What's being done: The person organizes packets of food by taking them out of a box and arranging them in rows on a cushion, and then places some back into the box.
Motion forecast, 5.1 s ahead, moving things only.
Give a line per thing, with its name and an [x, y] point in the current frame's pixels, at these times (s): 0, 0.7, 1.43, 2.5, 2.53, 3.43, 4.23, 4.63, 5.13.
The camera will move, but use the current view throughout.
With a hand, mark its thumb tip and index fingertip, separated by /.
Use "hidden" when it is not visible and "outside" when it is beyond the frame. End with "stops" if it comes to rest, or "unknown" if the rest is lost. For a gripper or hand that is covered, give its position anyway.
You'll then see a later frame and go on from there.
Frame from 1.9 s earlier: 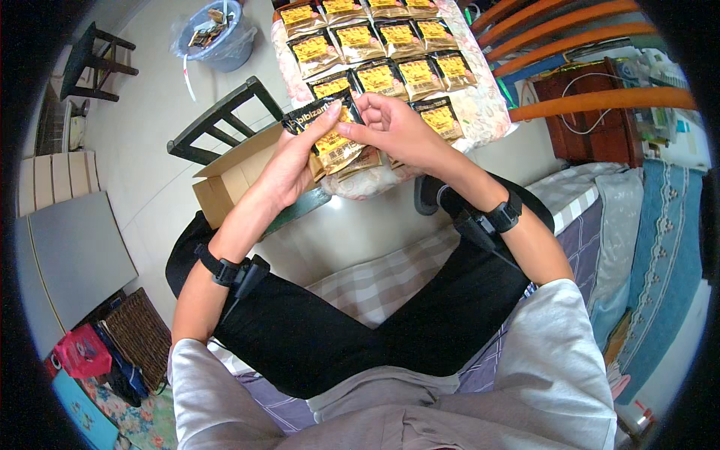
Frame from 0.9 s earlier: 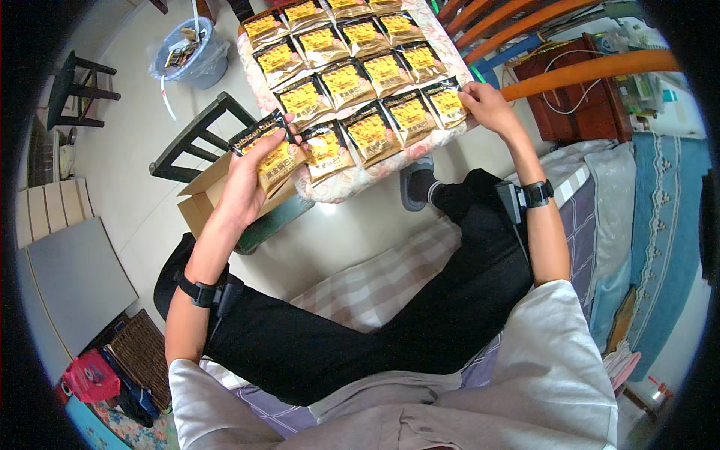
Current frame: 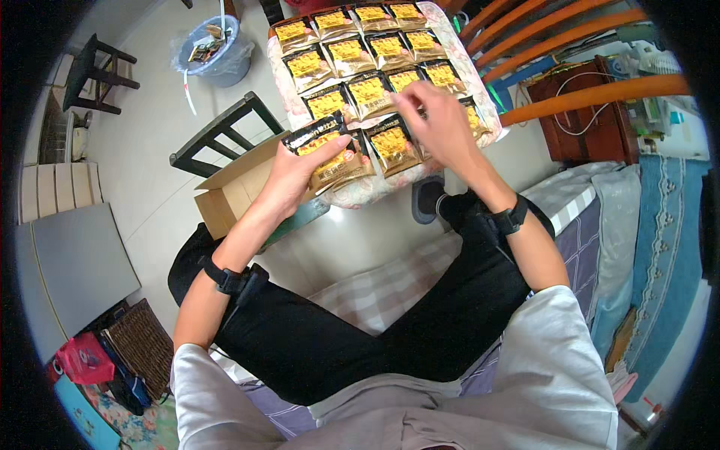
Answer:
black and gold snack packet: [327, 154] [303, 140] [312, 121] [407, 51] [408, 50] [309, 121] [307, 145] [310, 146] [299, 138]
black and gold snack packet: hidden hidden [287, 112] [285, 125] [284, 125] [286, 125] [305, 110] [307, 111] [308, 103]
left hand: [345, 142]/[342, 125] [300, 111]/[315, 111] [305, 117]/[314, 112] [278, 120]/[286, 119] [277, 120]/[285, 119] [284, 117]/[303, 113] [300, 124]/[313, 121] [307, 128]/[317, 122] [301, 122]/[286, 111]
right hand: [400, 97]/[412, 102] [305, 151]/[341, 144] [327, 107]/[340, 119] [421, 51]/[420, 52] [425, 50]/[424, 52] [330, 115]/[334, 115] [330, 110]/[339, 125] [329, 109]/[338, 122] [333, 103]/[336, 121]

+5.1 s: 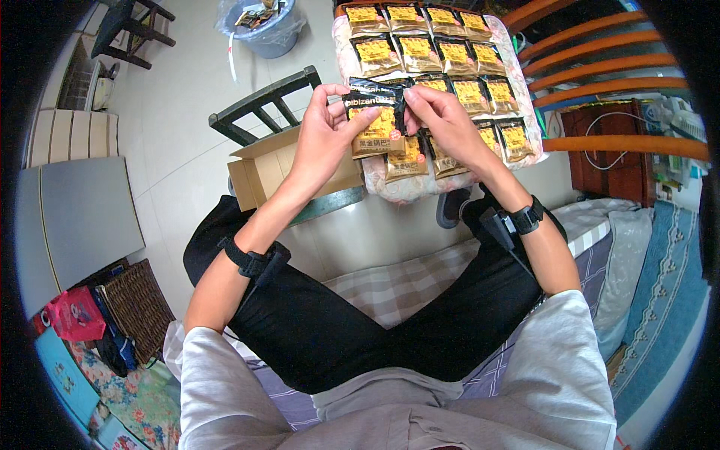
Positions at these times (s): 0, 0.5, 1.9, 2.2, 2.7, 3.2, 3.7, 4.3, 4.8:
black and gold snack packet: [375, 125] [375, 132] [274, 195] [276, 198] [269, 201] [269, 201] [269, 201] [269, 201] hidden
black and gold snack packet: [379, 91] [381, 97] [378, 109] [377, 110] [356, 136] [333, 184] [297, 166] [292, 163] [306, 182]
left hand: [371, 108]/[355, 94] [365, 108]/[358, 108] [266, 187]/[260, 190] [263, 198]/[263, 198] [270, 148]/[275, 141] [329, 176]/[330, 166] [293, 155]/[291, 148] [284, 160]/[281, 155] [296, 172]/[295, 171]
right hand: [406, 97]/[403, 115] [406, 96]/[406, 117] [412, 93]/[412, 107] [411, 94]/[410, 105] [388, 122]/[389, 122] [355, 165]/[359, 164] [360, 160]/[361, 156] [367, 159]/[366, 151] [372, 158]/[371, 149]

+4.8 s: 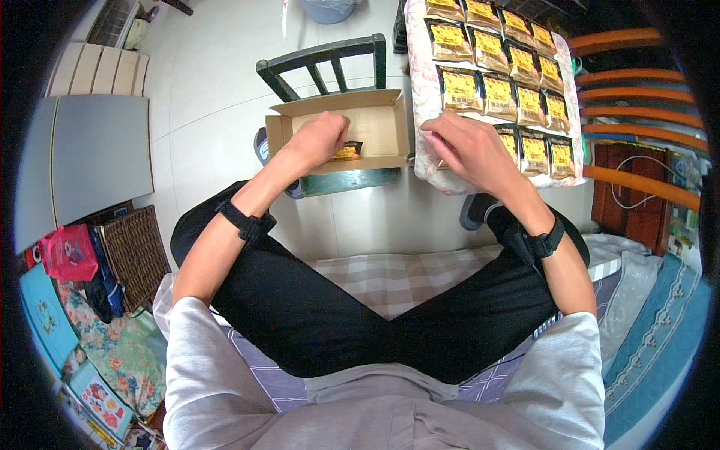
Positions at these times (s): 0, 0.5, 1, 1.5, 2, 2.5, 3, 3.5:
black and gold snack packet: [560, 157] [560, 157] [560, 157] [560, 157] [560, 157] [560, 157] [560, 157] [571, 132]
left hand: [337, 139]/[336, 138] [333, 154]/[333, 154] [335, 151]/[334, 146] [402, 113]/[393, 107] [460, 130]/[445, 106] [450, 139]/[437, 114] [438, 128]/[432, 110] [438, 103]/[433, 97]
right hand: [432, 140]/[432, 131] [433, 141]/[434, 134] [457, 119]/[457, 111] [471, 139]/[481, 117] [543, 107]/[550, 107] [556, 124]/[571, 127] [552, 160]/[570, 143] [564, 119]/[565, 133]

